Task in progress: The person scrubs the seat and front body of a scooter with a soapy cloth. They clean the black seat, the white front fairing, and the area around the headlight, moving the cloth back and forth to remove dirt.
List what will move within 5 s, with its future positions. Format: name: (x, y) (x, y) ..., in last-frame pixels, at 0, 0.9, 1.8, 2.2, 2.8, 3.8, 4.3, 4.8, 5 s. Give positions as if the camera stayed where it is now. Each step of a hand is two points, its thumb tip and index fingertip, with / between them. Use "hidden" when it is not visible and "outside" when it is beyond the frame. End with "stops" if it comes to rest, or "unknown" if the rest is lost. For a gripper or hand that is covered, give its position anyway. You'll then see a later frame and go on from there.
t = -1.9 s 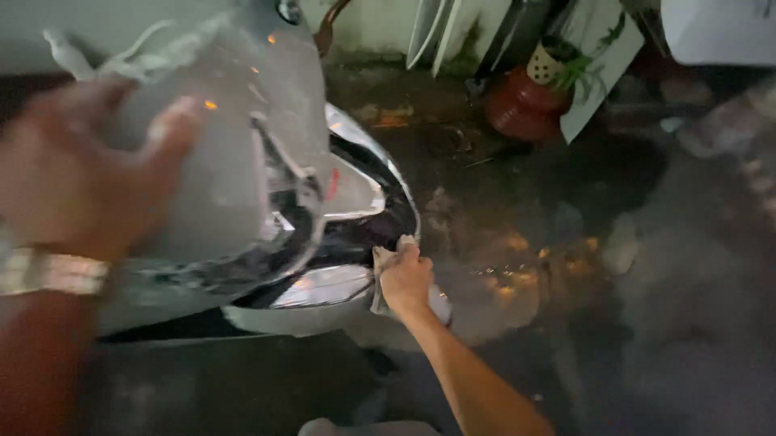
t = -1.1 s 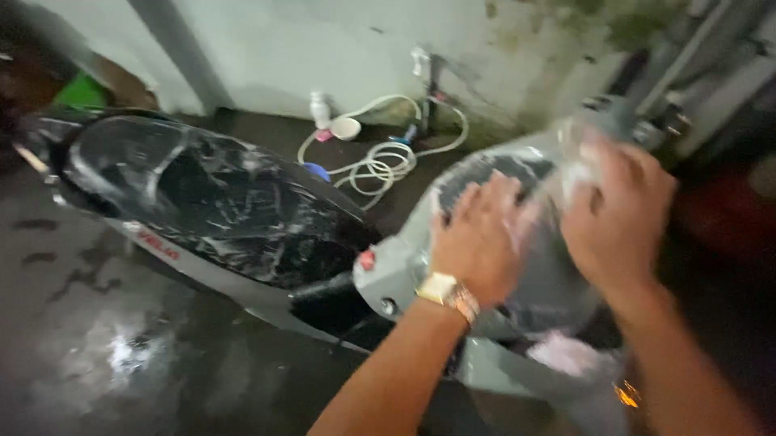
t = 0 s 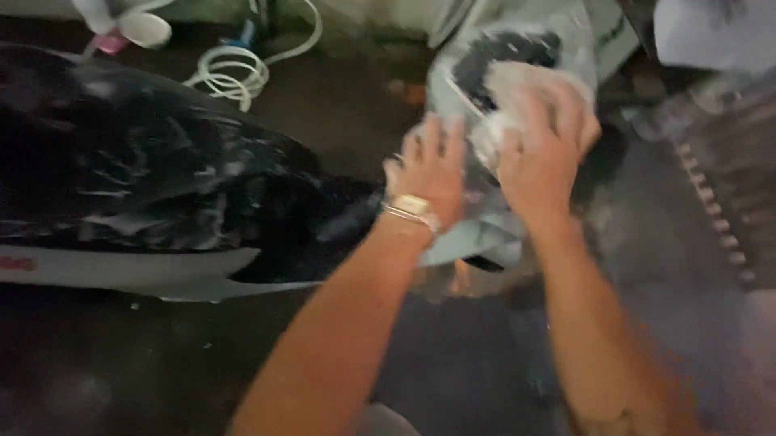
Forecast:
soapy beige cloth: (521, 103) (141, 110) outside outside (117, 104) (276, 139) (206, 174) (115, 190) (131, 160)
left hand: (478, 199)/(456, 122) outside outside outside outside (128, 167)/(95, 76) (125, 163)/(113, 95) (140, 183)/(123, 126) (143, 184)/(135, 128)
right hand: (514, 135)/(516, 88) (145, 107)/(149, 78) outside outside (118, 111)/(131, 75) (267, 119)/(280, 106) (185, 172)/(223, 148) (114, 196)/(136, 184) (124, 154)/(132, 157)

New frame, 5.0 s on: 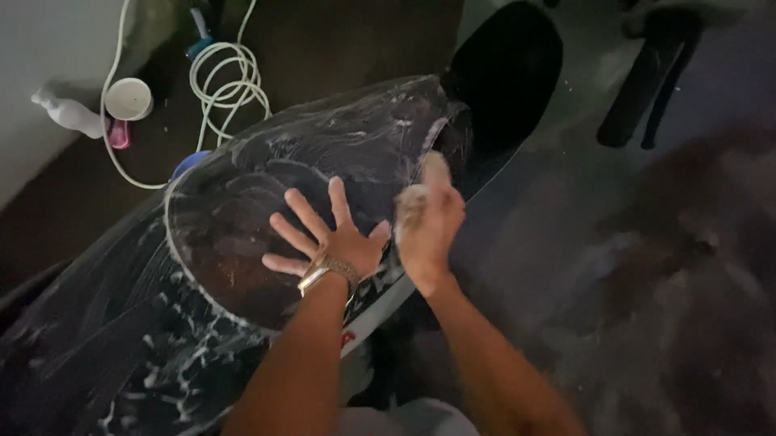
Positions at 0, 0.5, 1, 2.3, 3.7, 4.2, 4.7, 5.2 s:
soapy beige cloth: (416, 206) (431, 113) (419, 111) (456, 126) (381, 109) (51, 324) (39, 351) (87, 275)
left hand: (388, 223)/(332, 182) (405, 206)/(322, 166) (405, 211)/(321, 171) (394, 215)/(303, 165) (389, 226)/(290, 172) (115, 311)/(35, 302) (46, 328)/(9, 314) (96, 268)/(91, 249)
right hand: (405, 205)/(412, 202) (445, 87)/(432, 80) (427, 86)/(416, 62) (467, 106)/(460, 109) (374, 124)/(381, 91) (112, 311)/(63, 290) (166, 349)/(124, 267) (119, 350)/(128, 275)

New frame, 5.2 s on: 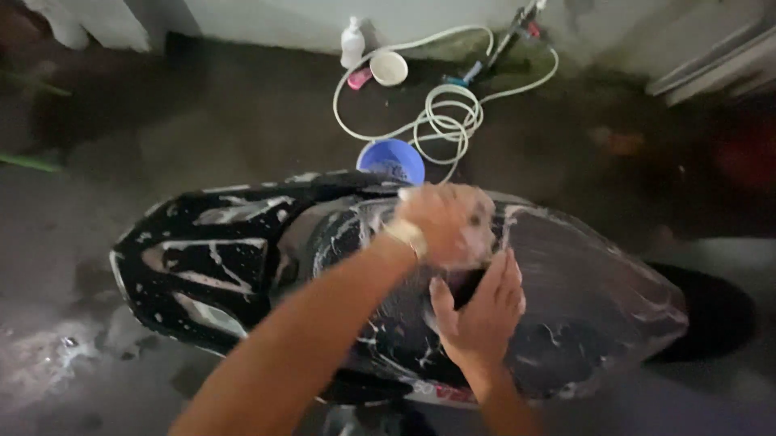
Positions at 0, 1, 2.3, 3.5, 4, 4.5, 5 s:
soapy beige cloth: (458, 222) (364, 321) (254, 200) (236, 349) (282, 376) (381, 333) (386, 247)
left hand: (486, 231)/(470, 208) (402, 335)/(370, 320) (277, 210)/(269, 175) (278, 352)/(237, 327) (329, 380)/(296, 359) (393, 338)/(389, 296) (415, 254)/(407, 215)
right hand: (440, 285)/(502, 255) (440, 287)/(498, 262) (437, 284)/(482, 255) (447, 280)/(488, 260) (449, 284)/(490, 261) (448, 277)/(487, 258) (458, 279)/(484, 256)

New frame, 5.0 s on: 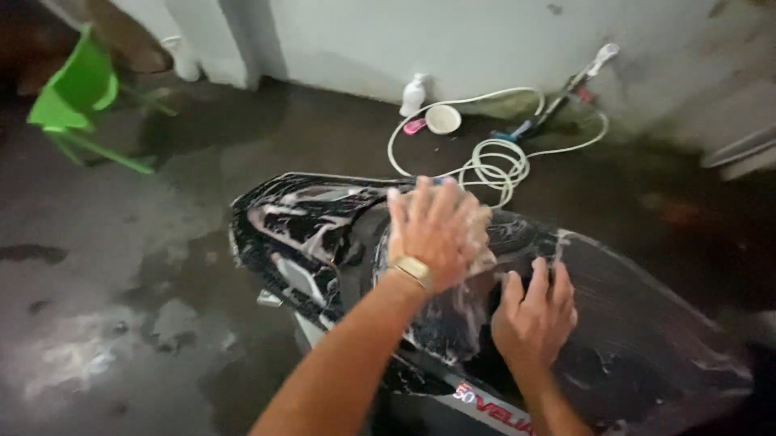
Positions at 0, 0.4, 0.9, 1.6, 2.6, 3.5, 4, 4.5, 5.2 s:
soapy beige cloth: (455, 233) (497, 252) (616, 248) (643, 262) (761, 397) outside (717, 435) (749, 353) (643, 278)
left hand: (482, 240)/(477, 207) (467, 279)/(451, 217) (590, 334)/(553, 243) (603, 334)/(542, 244) (617, 337)/(563, 249) (631, 412)/(594, 325) (670, 397)/(633, 322) (726, 386)/(662, 311) (721, 381)/(650, 296)
right hand: (516, 277)/(543, 259) (520, 268)/(546, 222) (610, 250)/(619, 228) (657, 272)/(664, 257) (739, 398)/(754, 405) outside (720, 433)/(736, 425) (735, 365)/(763, 351) (649, 279)/(652, 273)

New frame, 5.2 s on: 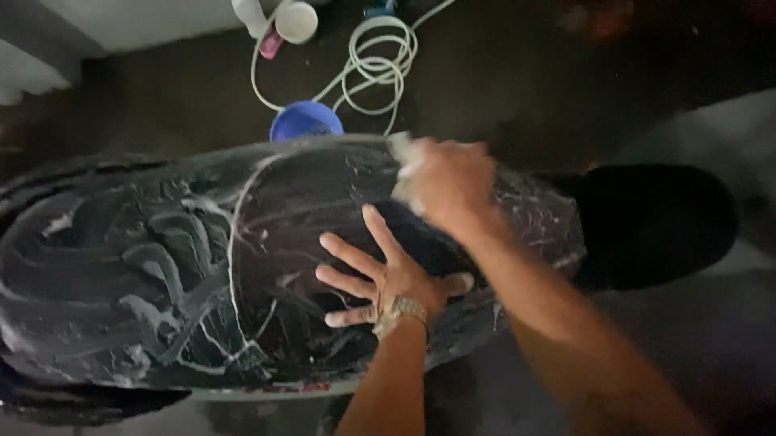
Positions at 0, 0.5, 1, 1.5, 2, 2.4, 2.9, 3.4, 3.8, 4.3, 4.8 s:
soapy beige cloth: (412, 170) (537, 191) (572, 245) (511, 309) (547, 233) (522, 193) (415, 176) (399, 185) (531, 201) (537, 244) (515, 295)
left hand: (468, 277)/(361, 209) (465, 275)/(375, 196) (485, 268)/(364, 208) (495, 273)/(374, 209) (487, 268)/(364, 210) (481, 239)/(344, 178) (441, 233)/(326, 176) (458, 254)/(353, 206) (464, 283)/(353, 215) (485, 267)/(363, 203) (479, 265)/(355, 212)
right hand: (416, 169)/(424, 157) (518, 139)/(525, 130) (586, 245)/(589, 245) (535, 322)/(530, 319) (572, 243)/(573, 209) (520, 155)/(514, 121) (422, 153)/(426, 136) (399, 168)/(411, 149) (514, 199)/(538, 173) (507, 243)/(551, 224) (531, 294)/(566, 273)

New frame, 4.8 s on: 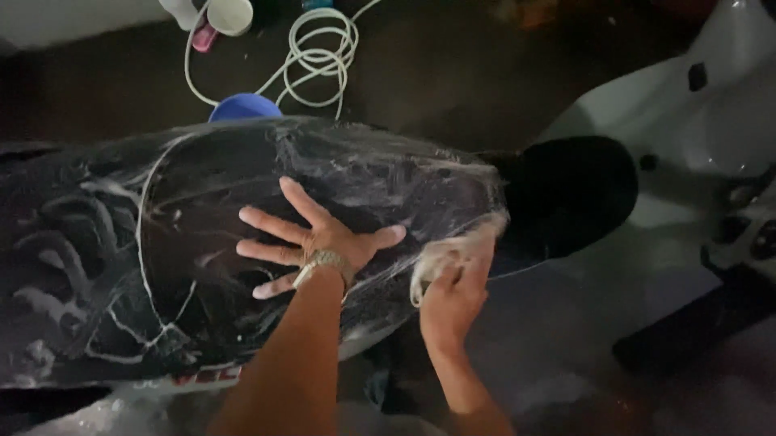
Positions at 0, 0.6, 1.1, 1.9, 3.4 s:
soapy beige cloth: (449, 257) (409, 186) (288, 206) (252, 164) (87, 318)
left hand: (407, 227)/(281, 184) (353, 200)/(291, 189) (343, 239)/(315, 189) (271, 178)/(253, 142) (131, 325)/(86, 304)
right hand: (462, 254)/(493, 231) (385, 221)/(376, 185) (342, 266)/(385, 188) (320, 267)/(425, 206) (287, 289)/(351, 223)

